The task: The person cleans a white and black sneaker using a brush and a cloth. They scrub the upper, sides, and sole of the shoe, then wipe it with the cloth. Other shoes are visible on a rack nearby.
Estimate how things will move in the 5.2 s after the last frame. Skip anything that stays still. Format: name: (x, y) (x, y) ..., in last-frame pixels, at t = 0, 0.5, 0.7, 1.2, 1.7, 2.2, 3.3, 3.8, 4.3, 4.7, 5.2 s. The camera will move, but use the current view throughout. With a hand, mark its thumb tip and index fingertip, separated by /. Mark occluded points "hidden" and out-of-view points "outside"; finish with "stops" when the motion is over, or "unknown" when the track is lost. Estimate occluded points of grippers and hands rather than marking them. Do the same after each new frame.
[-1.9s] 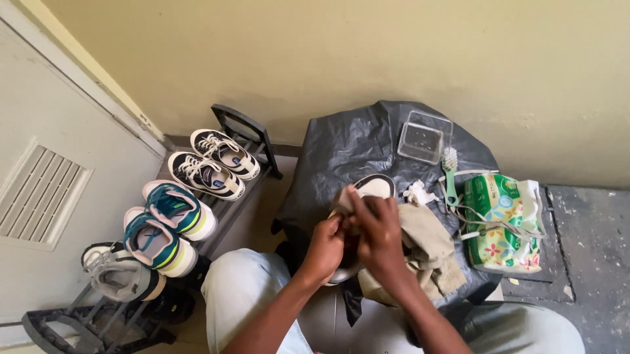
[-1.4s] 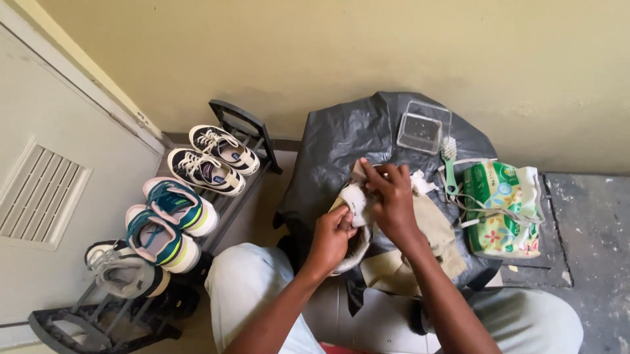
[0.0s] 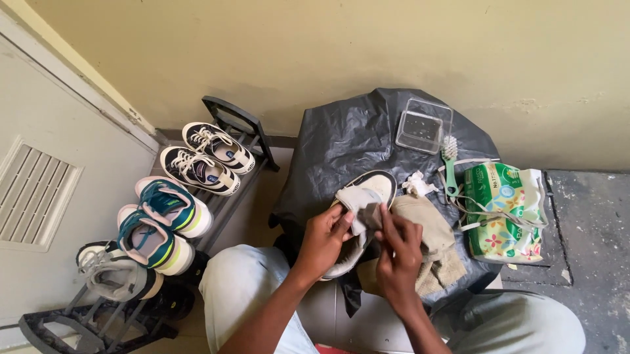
wooden shoe brush: (376, 216) (371, 213) (365, 222) (374, 205) (374, 204) (363, 197) (349, 190) (434, 110) (429, 118) (404, 171) (369, 200)
left hand: (351, 217)/(359, 218) (343, 213)/(355, 206) (341, 213)/(353, 207) (344, 206)/(348, 199) (345, 207)/(348, 200) (345, 208)/(349, 204) (346, 215)/(354, 217) (346, 210)/(347, 226) (346, 210)/(350, 221) (350, 204)/(355, 201) (343, 202)/(347, 197)
right hand: (382, 237)/(380, 206) (383, 237)/(373, 203) (381, 243)/(370, 207) (383, 225)/(376, 201) (382, 226)/(374, 197) (369, 203)/(364, 181) (361, 195)/(350, 172) (432, 124)/(440, 111) (432, 125)/(435, 116) (410, 175)/(410, 158) (387, 214)/(370, 190)

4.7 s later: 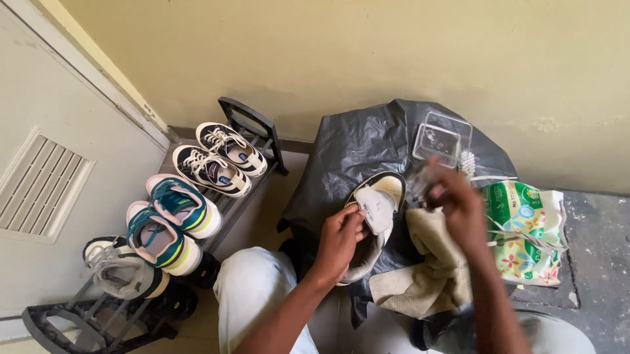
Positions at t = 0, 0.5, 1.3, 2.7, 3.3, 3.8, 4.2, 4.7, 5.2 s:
white and black unlaced sneaker: (371, 224) (367, 222) (367, 226) (363, 225) (362, 228) (363, 227) (361, 222) (362, 227) (350, 222)
wooden shoe brush: (423, 182) (387, 209) (384, 194) (377, 191) (383, 190) (392, 190) (385, 186) (374, 188) (399, 183)
left hand: (367, 212)/(371, 209) (360, 210)/(363, 204) (359, 214)/(361, 209) (357, 218)/(359, 206) (358, 214)/(363, 203) (357, 214)/(363, 205) (361, 212)/(367, 203) (361, 216)/(362, 205) (398, 246)/(398, 233)
right hand: (429, 186)/(430, 169) (403, 224)/(389, 199) (388, 209)/(380, 184) (392, 199)/(375, 178) (390, 200)/(380, 176) (395, 199)/(389, 173) (391, 194)/(384, 173) (382, 193)/(373, 174) (397, 190)/(397, 162)

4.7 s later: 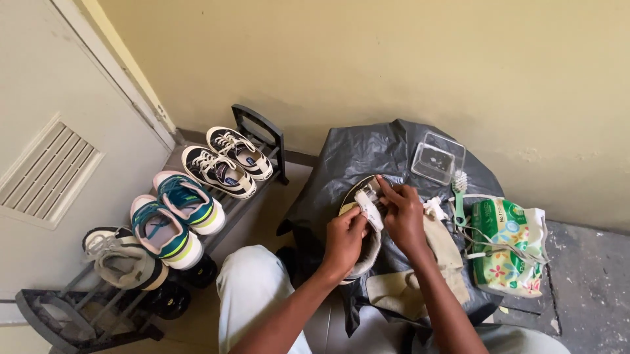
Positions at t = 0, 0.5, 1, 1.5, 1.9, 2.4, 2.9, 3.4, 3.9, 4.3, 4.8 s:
white and black unlaced sneaker: (364, 226) (356, 217) (362, 221) (366, 221) (361, 215) (355, 214) (358, 218) (374, 220) (377, 227) (376, 229) (375, 222)
wooden shoe brush: (377, 192) (402, 186) (411, 206) (420, 230) (405, 228) (390, 229) (383, 216) (405, 207) (408, 218) (413, 220) (392, 232)
left hand: (365, 215)/(366, 207) (399, 240)/(399, 230) (376, 237)/(369, 244) (378, 244)/(366, 246) (374, 230)/(363, 236) (352, 218)/(356, 215) (344, 225)/(345, 220) (360, 219)/(366, 208) (368, 215)/(375, 209) (367, 219)/(374, 217) (366, 209)/(369, 212)
right hand: (384, 197)/(377, 178) (399, 191)/(401, 166) (416, 208)/(417, 186) (429, 234)/(428, 215) (407, 234)/(415, 210) (397, 237)/(400, 212) (391, 236)/(386, 203) (408, 216)/(403, 192) (397, 219)/(407, 198) (395, 223)/(407, 202) (381, 241)/(384, 220)

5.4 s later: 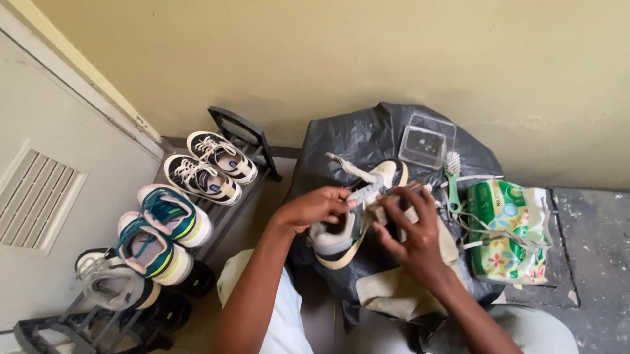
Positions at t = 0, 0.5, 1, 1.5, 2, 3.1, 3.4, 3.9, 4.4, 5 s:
white and black unlaced sneaker: (356, 213) (357, 220) (364, 229) (367, 231) (366, 228) (366, 226) (365, 231) (364, 233) (363, 235) (366, 220)
wooden shoe brush: (392, 204) (387, 218) (378, 240) (409, 202) (386, 234) (374, 248) (411, 202) (405, 213) (399, 220) (352, 266)
left hand: (353, 205)/(354, 208) (355, 202)/(359, 205) (359, 211)/(370, 215) (361, 212)/(373, 212) (356, 212)/(367, 210) (356, 202)/(368, 202) stops
right hand: (371, 225)/(377, 200) (368, 242)/(370, 214) (365, 267)/(367, 230) (386, 239)/(394, 204) (368, 269)/(370, 233) (364, 272)/(368, 239) (389, 231)/(399, 197) (385, 240)/(393, 205) (379, 246)/(387, 218) (341, 290)/(340, 263)

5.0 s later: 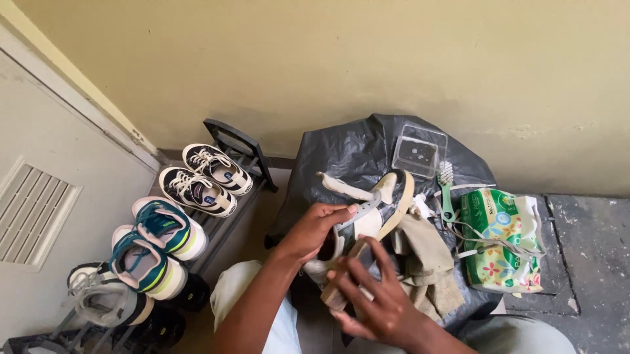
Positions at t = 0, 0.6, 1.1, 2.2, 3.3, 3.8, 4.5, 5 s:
white and black unlaced sneaker: (361, 228) (364, 231) (362, 228) (355, 231) (357, 234) (354, 234) (354, 246) (357, 244)
wooden shoe brush: (348, 275) (361, 263) (364, 254) (399, 216) (401, 207) (387, 225) (426, 217) (435, 215)
left hand: (351, 214)/(362, 211) (354, 218)/(365, 220) (350, 216)/(361, 211) (338, 204)/(349, 200) (353, 217)/(363, 217) (341, 207)/(351, 223) (368, 245)/(357, 262) (370, 252)/(349, 279)
right hand: (337, 300)/(336, 273) (346, 289)/(344, 261) (351, 281)/(351, 249) (372, 251)/(378, 216) (373, 238)/(383, 205) (367, 248)/(373, 224) (420, 222)/(427, 200) (435, 221)/(436, 200)

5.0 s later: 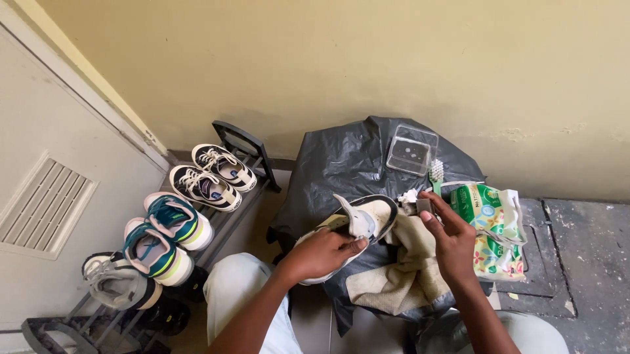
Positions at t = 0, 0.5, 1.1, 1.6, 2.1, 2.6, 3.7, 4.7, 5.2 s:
white and black unlaced sneaker: (349, 234) (352, 240) (353, 232) (343, 213) (352, 262) (340, 244) (341, 236) (353, 244) (356, 240)
wooden shoe brush: (422, 208) (424, 212) (426, 215) (446, 212) (398, 249) (363, 242) (380, 231) (387, 209) (388, 197)
left hand: (360, 240)/(341, 266) (293, 248)/(309, 243) (312, 221)/(328, 230) (329, 208)/(329, 218) (355, 230)/(344, 227) (347, 211)/(340, 210) (361, 247)/(339, 188) (349, 211)/(358, 214) (352, 202)/(359, 213)
right hand: (422, 214)/(424, 195) (426, 220)/(426, 197) (423, 221)/(426, 202) (445, 219)/(448, 195) (389, 276)/(392, 235) (354, 265)/(355, 227) (369, 249)/(372, 215) (370, 231)/(377, 197) (372, 220)/(376, 193)

